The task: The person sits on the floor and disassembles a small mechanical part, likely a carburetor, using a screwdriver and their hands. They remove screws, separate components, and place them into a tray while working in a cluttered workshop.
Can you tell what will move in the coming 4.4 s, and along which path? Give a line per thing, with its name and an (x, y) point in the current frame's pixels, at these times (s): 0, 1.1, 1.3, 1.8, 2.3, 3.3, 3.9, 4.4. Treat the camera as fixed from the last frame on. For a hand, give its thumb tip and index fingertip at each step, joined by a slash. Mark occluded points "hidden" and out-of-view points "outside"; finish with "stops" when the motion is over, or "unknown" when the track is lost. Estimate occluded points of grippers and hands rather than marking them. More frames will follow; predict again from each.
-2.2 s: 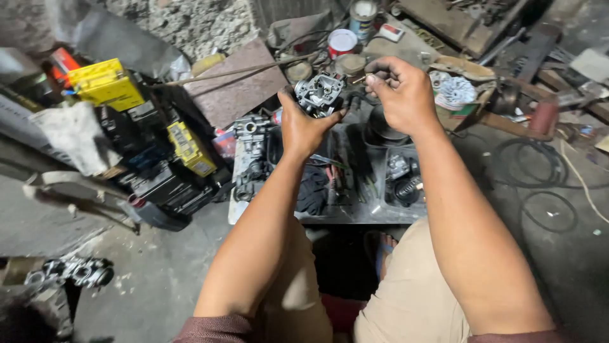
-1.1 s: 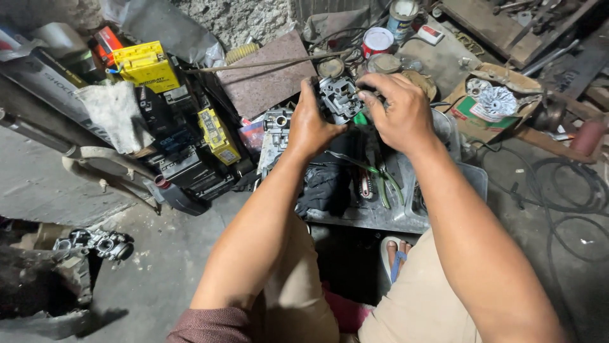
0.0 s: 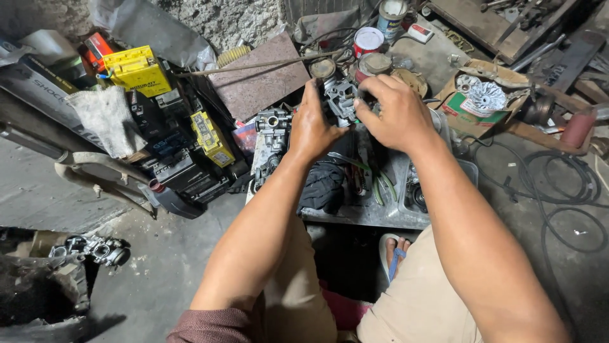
left hand: (347, 131)/(320, 83) (350, 132)/(324, 87) (352, 133)/(327, 87) stops
right hand: (353, 104)/(362, 96) (359, 102)/(374, 109) (356, 106)/(368, 103) (358, 103)/(374, 104) (364, 105)/(377, 111) (366, 98)/(382, 112) (363, 104)/(381, 115) (362, 109)/(383, 117)

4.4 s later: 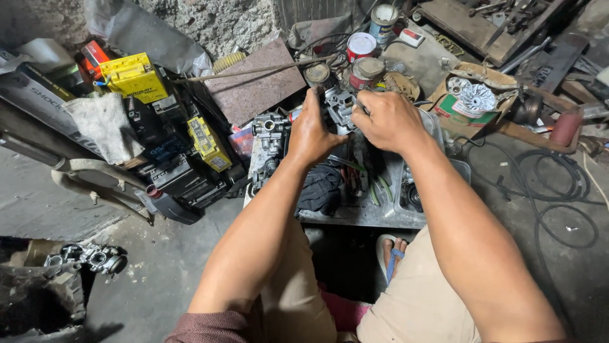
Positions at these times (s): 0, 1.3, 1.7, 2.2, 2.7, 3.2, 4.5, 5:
silver carburetor body: (341, 108) (338, 105) (347, 105) (402, 118) (427, 130) (429, 131) (425, 123) (422, 124)
thin screwdriver: (362, 105) (358, 103) (372, 100) (434, 100) (428, 101) stops
left hand: (346, 138)/(321, 93) (344, 137)/(319, 91) (359, 137)/(325, 94) (416, 143)/(381, 109) (439, 156)/(405, 118) (442, 157)/(408, 120) (438, 148)/(400, 114) (438, 148)/(400, 115)
right hand: (354, 110)/(375, 117) (351, 109)/(371, 118) (359, 101)/(376, 112) (451, 92)/(448, 103) (462, 164)/(463, 164) (446, 188)/(446, 183) (443, 189)/(448, 184) (431, 195)/(441, 191)

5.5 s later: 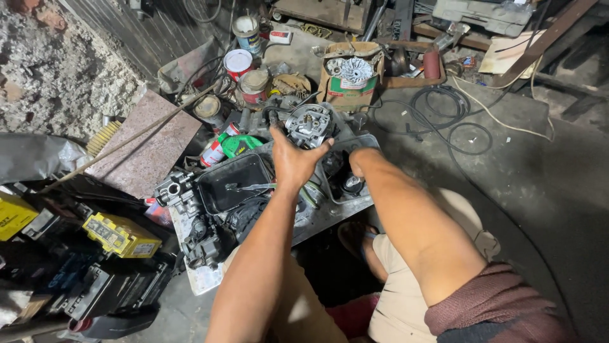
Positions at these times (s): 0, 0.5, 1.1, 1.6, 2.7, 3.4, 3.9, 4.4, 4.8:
silver carburetor body: (309, 127) (304, 126) (295, 126) (295, 125) (291, 125) (305, 135) stops
orange carburetor float: hidden (353, 160) (344, 141) (342, 134) (340, 119) (327, 104) (312, 121) (309, 128) (308, 128)
left hand: (329, 141)/(287, 125) (326, 140)/(281, 124) (320, 140)/(276, 126) (317, 139)/(273, 127) (314, 139)/(275, 131) (311, 149)/(281, 126) (322, 156)/(293, 127) stops
right hand: (354, 167)/(362, 161) (344, 153)/(358, 151) (338, 130)/(342, 134) (336, 122)/(343, 129) (334, 110)/(341, 119) (331, 98)/(332, 94) (313, 108)/(313, 101) (310, 115)/(313, 111) (311, 115)/(314, 111)

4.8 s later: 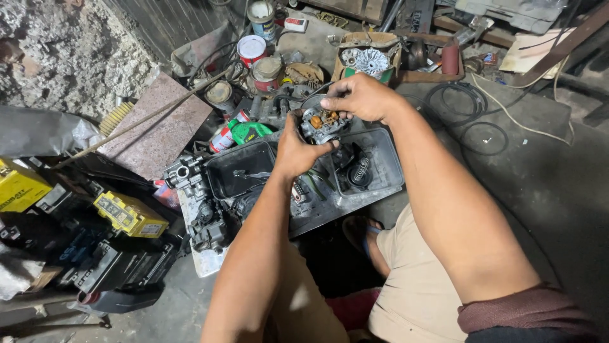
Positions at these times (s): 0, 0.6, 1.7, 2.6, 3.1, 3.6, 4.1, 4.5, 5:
silver carburetor body: (324, 126) (322, 125) (340, 123) (342, 119) (341, 118) (339, 116) (338, 117) stops
orange carburetor float: (324, 118) (321, 119) (340, 118) (342, 114) (342, 114) (341, 112) (338, 111) (334, 111) (333, 112)
left hand: (338, 144)/(307, 114) (340, 143)/(307, 116) (358, 138)/(322, 117) (357, 137)/(323, 114) (360, 135)/(324, 113) (358, 136)/(322, 115) (355, 134)/(319, 114) (352, 132)/(316, 114) (351, 133)/(314, 115)
right hand: (327, 105)/(330, 101) (347, 89)/(350, 97) (367, 146)/(373, 148) (371, 146)/(373, 152) (392, 172)/(394, 175) (404, 194)/(404, 192) (375, 163)/(375, 158) (373, 168)/(373, 161) (370, 171)/(372, 165)

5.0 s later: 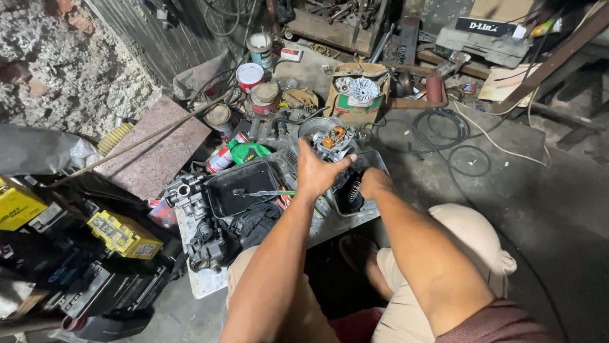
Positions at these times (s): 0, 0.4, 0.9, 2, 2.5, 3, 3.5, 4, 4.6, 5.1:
silver carburetor body: (333, 142) (332, 142) (331, 141) (331, 142) (336, 144) (344, 164) (344, 172) (333, 171) (324, 164) (312, 161)
orange carburetor float: (333, 137) (332, 137) (331, 136) (331, 138) (336, 139) (343, 159) (341, 168) (329, 166) (317, 160) (305, 158)
round black carburetor cap: hidden hidden hidden hidden hidden hidden hidden hidden (361, 175) (370, 163)
left hand: (350, 157)/(315, 140) (352, 156)/(317, 139) (352, 156)/(315, 138) (350, 157)/(314, 139) (358, 159)/(318, 139) (372, 173)/(329, 163) (370, 180)/(329, 170) (357, 178)/(318, 171) (344, 169)/(307, 167) (334, 164)/(299, 166)
right hand: (367, 194)/(368, 188) (364, 197)/(365, 194) (365, 199)/(368, 196) (355, 191)/(362, 185) (356, 186)/(360, 183) (357, 179)/(356, 177) (353, 177)/(352, 174) (362, 186)/(359, 175) (355, 182)/(360, 174) (366, 173)/(377, 162)

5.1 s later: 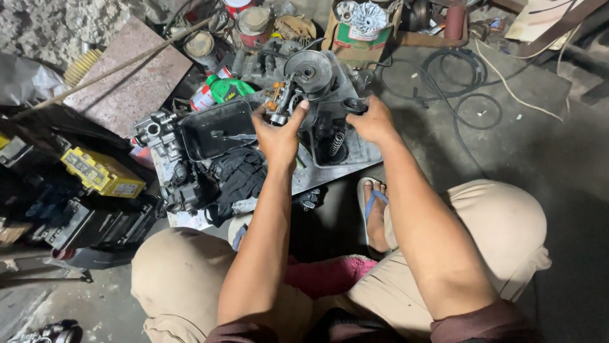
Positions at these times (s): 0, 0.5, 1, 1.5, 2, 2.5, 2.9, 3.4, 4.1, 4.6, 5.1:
silver carburetor body: (284, 101) (284, 100) (287, 101) (287, 101) (287, 101) (287, 102) (290, 103) (300, 104) (294, 101) stops
orange carburetor float: (275, 96) (275, 95) (278, 96) (281, 97) (280, 97) (279, 98) (285, 98) (298, 99) (291, 98) stops
round black carburetor cap: (355, 106) (334, 118) (338, 122) (339, 121) (339, 121) (339, 121) (339, 121) (339, 121) (339, 121) (339, 121) (359, 109)
left hand: (306, 105)/(270, 105) (306, 104)/(270, 104) (308, 105)/(273, 106) (310, 107)/(274, 106) (309, 107)/(274, 106) (307, 108)/(274, 108) (315, 111)/(276, 106) (325, 118)/(279, 99) (322, 113)/(274, 97) stops
right hand: (349, 117)/(363, 105) (323, 124)/(337, 125) (347, 138)/(343, 133) (346, 136)/(347, 134) (358, 109)/(358, 110) (366, 112)/(361, 116) (357, 120)/(358, 115) (356, 115)/(356, 105) (366, 138)/(370, 134) (350, 135)/(362, 133) (363, 109)/(372, 123)

